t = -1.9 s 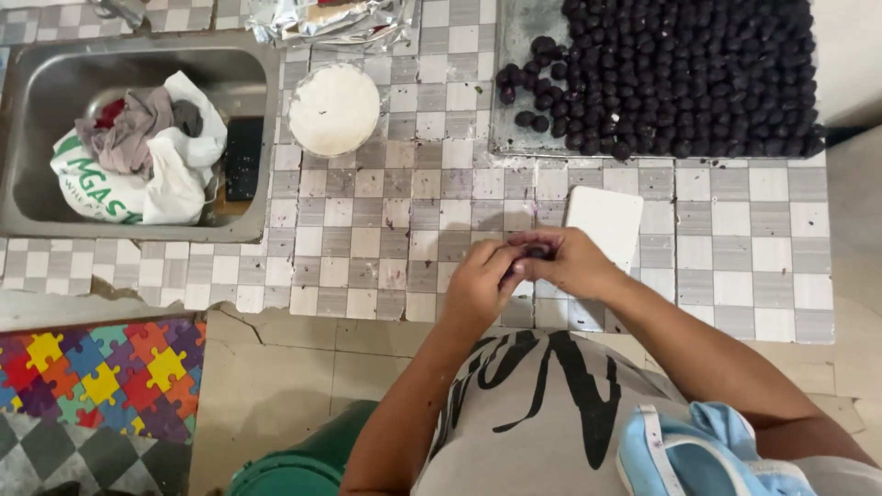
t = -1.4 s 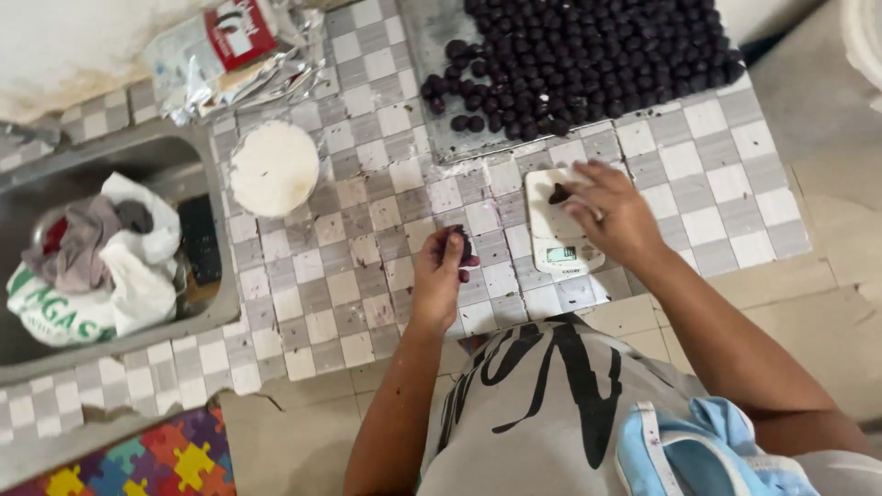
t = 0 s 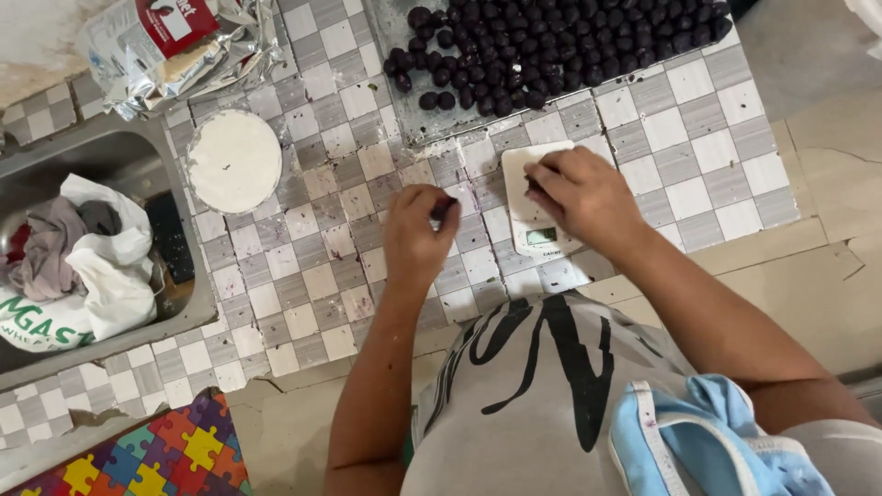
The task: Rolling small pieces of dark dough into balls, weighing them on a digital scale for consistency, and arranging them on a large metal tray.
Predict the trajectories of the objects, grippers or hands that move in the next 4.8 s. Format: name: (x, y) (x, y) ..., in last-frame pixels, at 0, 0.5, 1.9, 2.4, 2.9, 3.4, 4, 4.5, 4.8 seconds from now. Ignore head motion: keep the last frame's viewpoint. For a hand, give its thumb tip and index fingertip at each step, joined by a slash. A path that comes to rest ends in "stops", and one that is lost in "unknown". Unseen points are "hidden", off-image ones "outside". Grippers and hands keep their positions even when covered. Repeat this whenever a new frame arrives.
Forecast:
dark dough lump: (442, 208) (446, 210) (444, 212) (430, 222) (444, 221) (436, 213) (428, 213) (438, 212) (437, 218)
small dark dough piece: (533, 180) (538, 190) (538, 190) (523, 209) (548, 204) (550, 202) (531, 209) (554, 167) (553, 167)
left hand: (463, 215)/(453, 204) (447, 218)/(433, 208) (448, 221)/(437, 207) (475, 218)/(475, 210) (449, 232)/(438, 214) (431, 217)/(426, 203) (503, 213)/(498, 211) (438, 223)/(429, 209) (430, 227)/(428, 209)
right hand: (533, 196)/(530, 177) (578, 170)/(577, 143) (579, 169)/(580, 148) (522, 219)/(518, 203) (558, 185)/(554, 168) (565, 200)/(562, 170) (527, 217)/(521, 199) (586, 169)/(583, 146) (557, 177)/(559, 149)

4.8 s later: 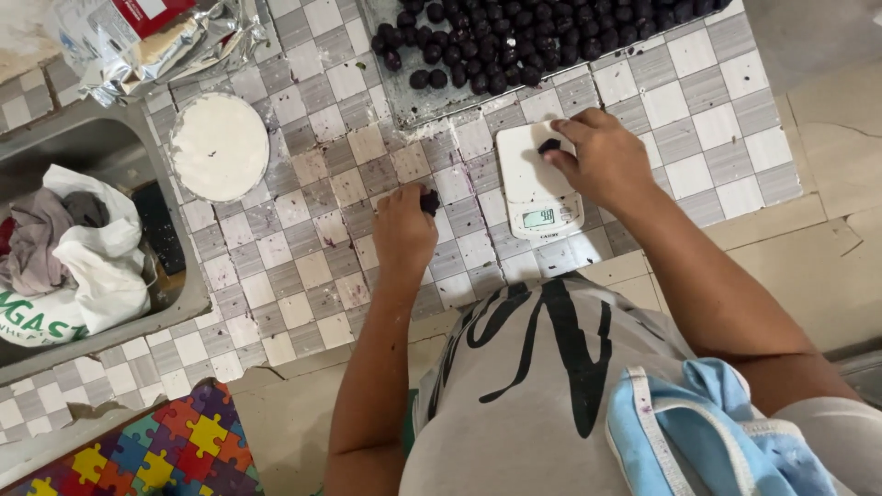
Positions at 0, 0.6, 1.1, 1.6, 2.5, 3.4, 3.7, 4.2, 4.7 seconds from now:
dark dough lump: (430, 203) (418, 205) (426, 209) (402, 218) (402, 218) (431, 195) (424, 213) (412, 228) (410, 220)
small dark dough piece: (549, 146) (497, 196) (498, 160) hidden hidden outside hidden hidden hidden
left hand: (423, 212)/(421, 193) (500, 194)/(495, 197) (417, 217)/(410, 193) (376, 202)/(429, 137) (471, 188)/(453, 150) (445, 200)/(426, 184) (445, 215)/(421, 205) (394, 211)/(405, 205) (414, 206)/(416, 195)
right hand: (553, 156)/(555, 128) (496, 212)/(486, 187) (501, 169)/(484, 149) (431, 258)/(410, 171) (453, 153)/(418, 69) (437, 182)/(429, 140) (428, 210)/(421, 197) (561, 148)/(536, 130) (567, 140)/(558, 114)

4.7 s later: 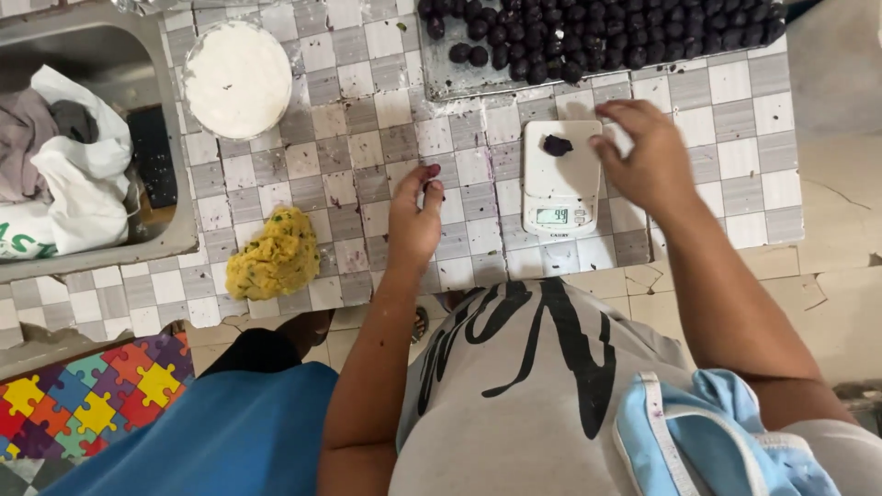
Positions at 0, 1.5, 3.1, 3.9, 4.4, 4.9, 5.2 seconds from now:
dark dough lump: (423, 193) (487, 190) (442, 192) (450, 190) (453, 189) (452, 189) (482, 173)
small dark dough piece: (555, 145) (598, 145) (558, 184) (494, 186) (566, 172) (539, 214) (577, 153)
left hand: (431, 178)/(434, 168) (499, 176)/(494, 174) (500, 172)/(544, 124) (491, 194)/(476, 133) (482, 191)/(451, 151) (475, 178)/(468, 177) (491, 178)/(486, 169)
right hand: (595, 141)/(593, 113) (574, 161)/(571, 141) (589, 132)/(584, 67) (479, 201)/(477, 172) (581, 171)/(583, 141) (563, 214)/(562, 184) (575, 185)/(558, 170)

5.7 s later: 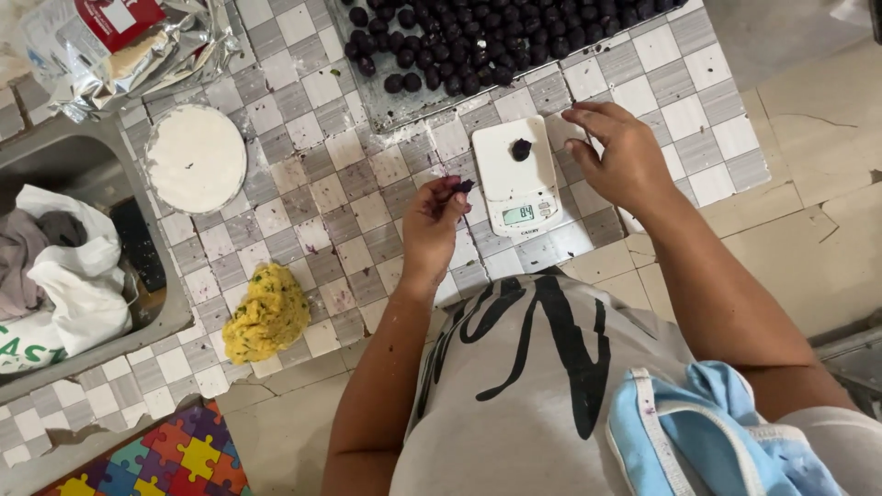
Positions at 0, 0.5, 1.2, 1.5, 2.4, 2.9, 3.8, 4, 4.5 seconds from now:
dark dough lump: (458, 189) (484, 179) (427, 208) (433, 203) (411, 197) (413, 209) stops
small dark dough piece: (520, 149) (516, 161) (526, 169) (526, 168) (508, 157) (506, 157) (502, 170) (512, 175) (512, 175)
left hand: (459, 192)/(456, 181) (480, 167)/(482, 179) (442, 188)/(445, 192) (451, 189)/(451, 191) (423, 191)/(427, 181) (414, 202)/(417, 198) (429, 201)/(428, 197) (403, 220)/(405, 201) (396, 213)/(385, 186)
right hand: (571, 143)/(560, 118) (509, 165)/(502, 155) (545, 141)/(536, 112) (538, 177)/(520, 139) (516, 177)/(507, 150) (541, 150)/(536, 127) (499, 186)/(495, 168) (530, 165)/(523, 143) (574, 164)/(580, 145)

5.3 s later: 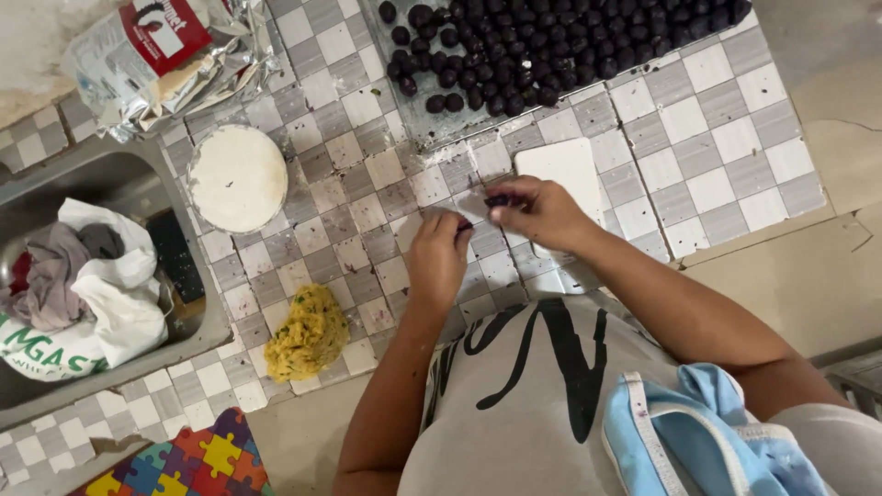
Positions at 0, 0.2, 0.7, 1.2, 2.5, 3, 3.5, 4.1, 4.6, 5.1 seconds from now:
small dark dough piece: (499, 200) (491, 211) (585, 166) (560, 187) hidden (401, 134) hidden hidden hidden hidden
dark dough ball: hidden hidden hidden hidden (383, 3) (383, 3) outside outside outside outside
dark dough ball: hidden hidden hidden hidden (415, 9) (415, 9) (412, 4) outside outside outside
left hand: (470, 231)/(465, 225) (474, 229)/(469, 228) (450, 236)/(448, 235) (441, 236)/(444, 228) (409, 164)/(503, 126) (362, 91)/(385, 80) (382, 7)/outside outside outside (394, 34)/(395, 21)
right hand: (488, 217)/(484, 200) (479, 222)/(471, 209) (594, 164)/(586, 155) (604, 164)/(596, 152) (440, 288)/(430, 199) outside (419, 21)/outside outside outside (424, 16)/(422, 20)

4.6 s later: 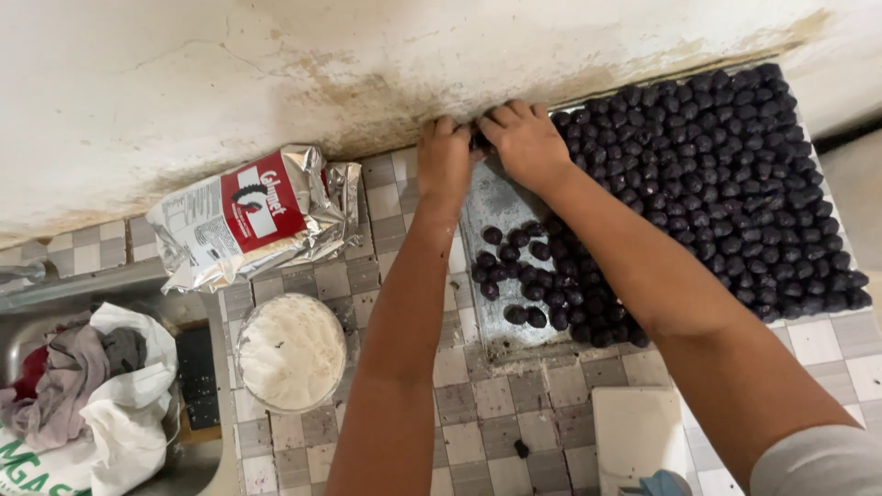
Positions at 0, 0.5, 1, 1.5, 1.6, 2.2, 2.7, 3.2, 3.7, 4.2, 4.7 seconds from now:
dark dough ball: (492, 236) (489, 230) (492, 142) (488, 148) (488, 148) hidden hidden hidden hidden hidden hidden
dark dough ball: (518, 237) (516, 237) (508, 138) (504, 143) (504, 143) hidden hidden hidden hidden hidden hidden
dark dough ball: hidden hidden (488, 260) (504, 251) (508, 249) (436, 155) (447, 150) (466, 154) stops
dark dough ball: hidden hidden (541, 249) (530, 241) (528, 240) (467, 164) (472, 158) (490, 144) hidden hidden hidden
dark dough ball: hidden hidden hidden hidden hidden (492, 255) (492, 255) (485, 248) (464, 156) (479, 153) (479, 153)
dark dough ball: hidden hidden hidden hidden hidden (480, 272) (480, 272) (480, 272) (483, 271) (499, 271) (489, 193)
left hand: (477, 155)/(466, 138) (489, 241)/(492, 228) (491, 159)/(487, 146) (518, 268)/(513, 252) (514, 265)/(511, 251) (437, 158)/(440, 144) (456, 161)/(442, 146) (456, 210)/(450, 187) (492, 286)/(481, 248) (502, 288)/(495, 267) (504, 206)/(484, 190)
right hand: (494, 147)/(486, 131) (526, 236)/(522, 238) (519, 147)/(514, 141) (547, 251)/(530, 245) (550, 259)/(536, 250) (475, 171)/(471, 157) (469, 165)/(469, 142) (495, 254)/(484, 246) (466, 168)/(466, 151) (508, 165)/(505, 158) (545, 169)/(556, 148)

